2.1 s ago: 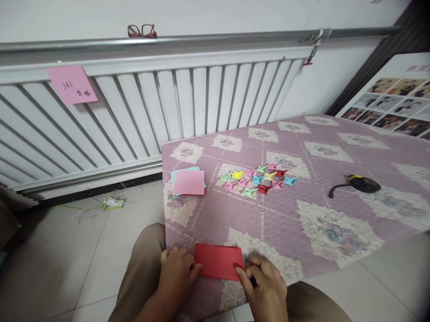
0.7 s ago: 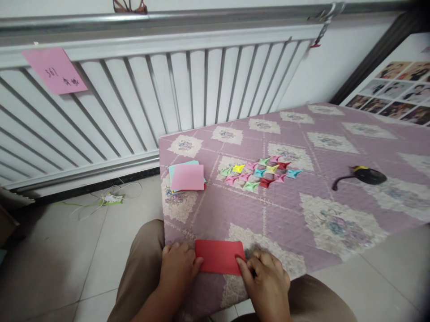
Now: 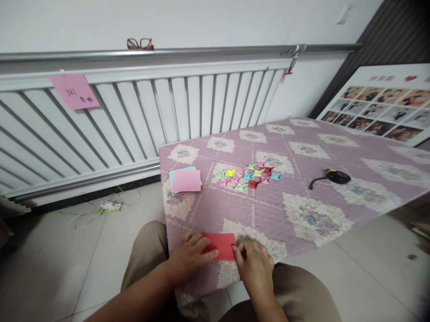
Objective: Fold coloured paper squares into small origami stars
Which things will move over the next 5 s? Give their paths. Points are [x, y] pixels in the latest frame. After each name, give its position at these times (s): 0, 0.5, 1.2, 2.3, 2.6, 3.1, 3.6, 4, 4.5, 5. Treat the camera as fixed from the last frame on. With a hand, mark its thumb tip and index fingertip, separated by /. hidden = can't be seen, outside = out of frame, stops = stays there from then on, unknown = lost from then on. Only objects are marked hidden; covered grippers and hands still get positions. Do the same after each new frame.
red paper sheet: [218, 246] [219, 247] [216, 248] [213, 253] [216, 258] [214, 248] stops
left hand: [205, 254]/[216, 251] [207, 265]/[215, 260] [186, 265]/[195, 261] [213, 295]/[215, 281] [196, 267]/[206, 257] [201, 260]/[203, 261] [204, 252]/[201, 258] stops
right hand: [236, 244]/[240, 251] [215, 275]/[211, 258] [239, 267]/[241, 252] [225, 261]/[217, 259] [233, 266]/[223, 266] [229, 265]/[224, 264] [226, 256]/[225, 261] [226, 253]/[228, 263] stops

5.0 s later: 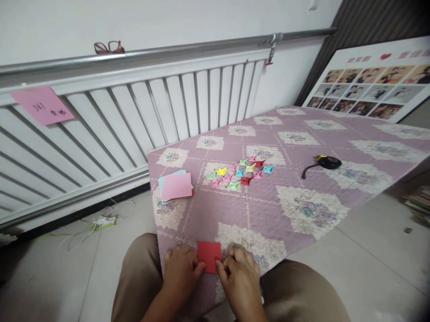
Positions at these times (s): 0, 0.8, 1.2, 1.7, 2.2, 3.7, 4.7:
left hand: [200, 261]/[196, 268] [201, 262]/[197, 266] [201, 261]/[199, 259] [211, 278]/[216, 271] [208, 283]/[214, 273] [217, 292]/[221, 270] [206, 308]/[209, 275]
right hand: [221, 259]/[224, 270] [221, 260]/[224, 269] [221, 260]/[223, 269] [228, 263]/[223, 260] [216, 290]/[212, 270] [220, 287]/[212, 264] [222, 253]/[223, 235]

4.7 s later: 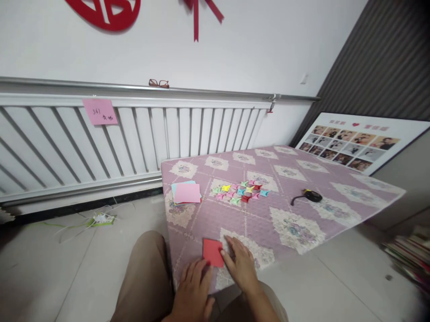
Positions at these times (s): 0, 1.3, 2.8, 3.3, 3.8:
red paper sheet: [213, 252] [204, 271] [214, 255] stops
left hand: [206, 296]/[212, 267] [190, 282]/[198, 284] [196, 261]/[198, 262] [197, 257]/[195, 260] [197, 255]/[194, 258]
right hand: [223, 251]/[224, 238] [216, 284]/[210, 275] [216, 268]/[215, 273] [216, 262]/[218, 274] [216, 260]/[218, 273]

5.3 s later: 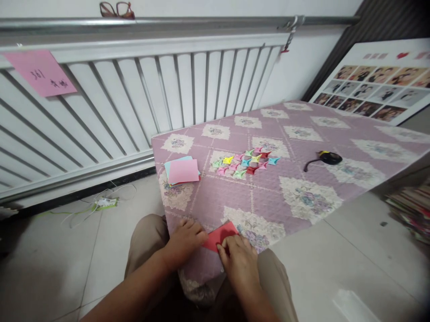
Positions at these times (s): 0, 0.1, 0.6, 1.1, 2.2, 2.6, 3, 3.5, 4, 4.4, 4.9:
red paper sheet: [219, 236] [222, 234] [225, 238] [221, 239] [218, 236] [213, 244] [213, 246] [212, 246] [214, 243] [216, 241] [216, 240]
left hand: [204, 241]/[204, 239] [208, 249]/[213, 246] [206, 253]/[213, 249] [191, 251]/[198, 245] [184, 248]/[190, 234] unknown
right hand: [221, 244]/[223, 249] [222, 243]/[223, 248] [218, 262]/[212, 249] [223, 266]/[219, 256] [224, 245]/[222, 251] [224, 243]/[225, 246] [223, 251]/[224, 251] [216, 263]/[214, 255] [219, 258]/[215, 258] [219, 256]/[217, 262] [220, 251]/[221, 261]

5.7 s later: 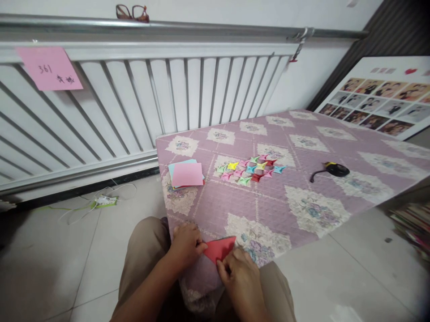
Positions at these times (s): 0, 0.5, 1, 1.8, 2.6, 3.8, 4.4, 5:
red paper sheet: [218, 249] [218, 249] [214, 249] [218, 249] [219, 249] [220, 248] [216, 255] [221, 267]
left hand: [204, 244]/[199, 245] [204, 244]/[199, 246] [204, 245]/[199, 245] [202, 249]/[205, 246] [204, 275]/[208, 251] [207, 260]/[210, 253] [210, 280]/[210, 275] [211, 275]/[216, 273]
right hand: [223, 259]/[225, 271] [222, 260]/[225, 269] [222, 258]/[213, 247] [215, 278]/[205, 255] [226, 290]/[215, 268] [218, 262]/[218, 263] [229, 269]/[222, 269] [236, 277]/[231, 276]

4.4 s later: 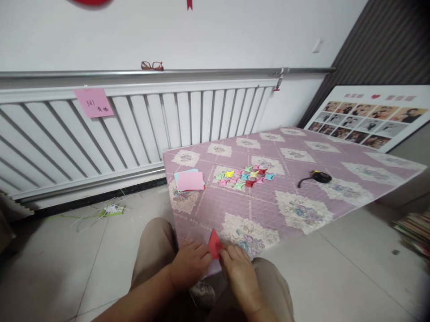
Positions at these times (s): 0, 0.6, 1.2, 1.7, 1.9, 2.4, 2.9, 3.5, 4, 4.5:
red paper sheet: [214, 244] [219, 254] [219, 249] [219, 250] stops
left hand: [210, 262]/[209, 260] [210, 262]/[215, 260] [213, 252]/[211, 256] [214, 251]/[210, 257] [214, 252]/[210, 257] [213, 252]/[212, 252] [215, 254]/[221, 245] [215, 259]/[221, 245] [215, 262]/[216, 238] [214, 261]/[215, 236]
right hand: [225, 256]/[219, 256] [231, 260]/[227, 260] [231, 256]/[231, 259] [230, 252]/[233, 259] [230, 251]/[233, 259] [231, 251]/[233, 259] [232, 252]/[233, 257] [221, 269]/[215, 248] [233, 275]/[221, 256] [239, 277]/[233, 261]

